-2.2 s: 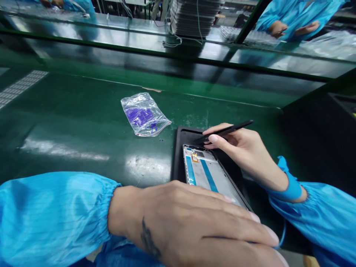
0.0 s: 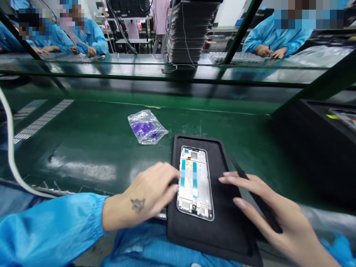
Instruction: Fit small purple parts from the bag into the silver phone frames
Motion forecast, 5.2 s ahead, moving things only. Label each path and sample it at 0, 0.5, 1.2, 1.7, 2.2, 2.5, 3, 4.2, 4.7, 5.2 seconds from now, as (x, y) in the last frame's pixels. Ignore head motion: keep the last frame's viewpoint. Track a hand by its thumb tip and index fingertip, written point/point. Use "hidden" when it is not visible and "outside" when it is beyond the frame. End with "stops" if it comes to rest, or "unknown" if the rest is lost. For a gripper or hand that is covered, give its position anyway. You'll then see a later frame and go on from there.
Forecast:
black tweezers: (255, 194) (260, 197) (265, 140) (235, 150) (229, 147) (229, 152) (224, 149) (233, 147) (243, 146) (208, 141)
black foam tray: (205, 191) (207, 191) (189, 104) (172, 91) (171, 94) stops
silver phone frame: (195, 182) (197, 182) (183, 97) (168, 86) (168, 91) stops
left hand: (177, 189)/(181, 185) (174, 191)/(173, 176) (169, 104)/(170, 101) (163, 89)/(161, 90) (160, 101)/(161, 101) (165, 158)/(168, 160) (181, 185)/(195, 183) (186, 182)/(196, 180) (172, 158)/(173, 157) (159, 131)/(159, 133)
right hand: (232, 199)/(221, 180) (243, 192)/(234, 174) (250, 140)/(247, 125) (221, 150)/(216, 138) (218, 148)/(212, 139) (218, 149)/(212, 142) (216, 148)/(211, 144) (224, 146)/(221, 140) (236, 143)/(228, 143) (202, 140)/(196, 141)

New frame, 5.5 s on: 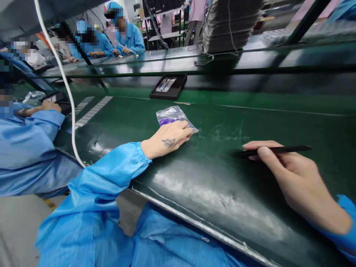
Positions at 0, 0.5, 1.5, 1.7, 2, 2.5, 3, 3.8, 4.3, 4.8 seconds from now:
black tweezers: (274, 151) (273, 153) (258, 181) (241, 188) (237, 186) (237, 183) (238, 182) (239, 180) (239, 179) (269, 175)
small purple part: (187, 145) (196, 152) (220, 171) (219, 169) (218, 166) (218, 162) (217, 161) hidden hidden hidden
left hand: (188, 136)/(188, 138) (188, 143)/(186, 144) (223, 170)/(222, 172) (221, 169)/(224, 170) (221, 167)/(223, 165) (222, 163)/(222, 162) (223, 160)/(222, 161) (216, 158)/(220, 157) (216, 157)/(218, 157) (220, 158)/(220, 159)
right hand: (256, 147)/(245, 150) (254, 148)/(242, 152) (244, 176)/(231, 173) (237, 185)/(218, 174) (236, 183)/(215, 168) (238, 180)/(216, 165) (237, 180)/(216, 163) (238, 179)/(218, 163) (238, 179)/(219, 163) (248, 171)/(233, 156)

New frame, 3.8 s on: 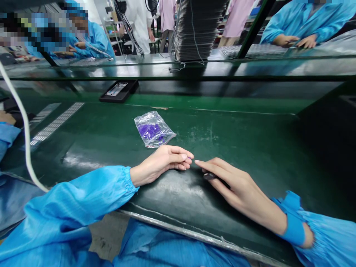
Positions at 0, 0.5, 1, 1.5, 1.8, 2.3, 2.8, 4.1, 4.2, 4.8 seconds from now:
black tweezers: (210, 176) (211, 175) (231, 169) (235, 160) (238, 159) (238, 158) (234, 166) (220, 159) (221, 158) (227, 157)
left hand: (191, 158)/(194, 157) (191, 158)/(193, 157) (194, 158)/(194, 159) (200, 177)/(200, 181) (200, 177)/(201, 178) (199, 172)/(199, 172) (196, 173)/(197, 172) (198, 168)/(197, 170) (202, 166)/(198, 175) (196, 168)/(193, 169)
right hand: (210, 175)/(193, 163) (210, 175)/(193, 163) (216, 167)/(204, 155) (216, 161)/(214, 165) (217, 160)/(213, 165) (216, 157)/(212, 156) (214, 164)/(209, 168) (211, 159)/(208, 163) unknown

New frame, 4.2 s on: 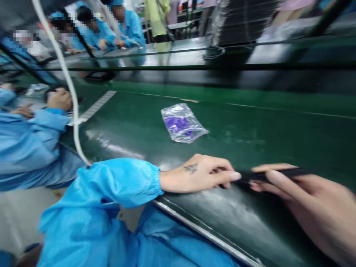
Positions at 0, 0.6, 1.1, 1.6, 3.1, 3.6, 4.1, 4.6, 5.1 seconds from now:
black tweezers: (272, 171) (283, 171) (293, 171) (283, 178) (296, 184) (302, 180) (304, 176) (294, 170) (281, 170)
left hand: (242, 175)/(233, 183) (231, 175)/(227, 175) (234, 180)/(236, 179) (235, 182)/(233, 187) (239, 195)/(229, 190) (268, 195)/(274, 240) unknown

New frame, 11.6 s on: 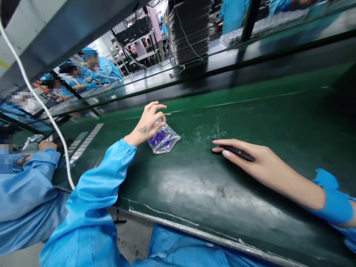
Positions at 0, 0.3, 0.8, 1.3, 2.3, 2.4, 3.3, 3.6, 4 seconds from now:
left hand: (163, 123)/(164, 124) (169, 117)/(169, 118) (167, 114)/(171, 116) (163, 115)/(172, 113) (163, 117)/(172, 117) (163, 116)/(172, 116) (173, 114)/(171, 115) (177, 120)/(175, 113) (172, 112)/(172, 109)

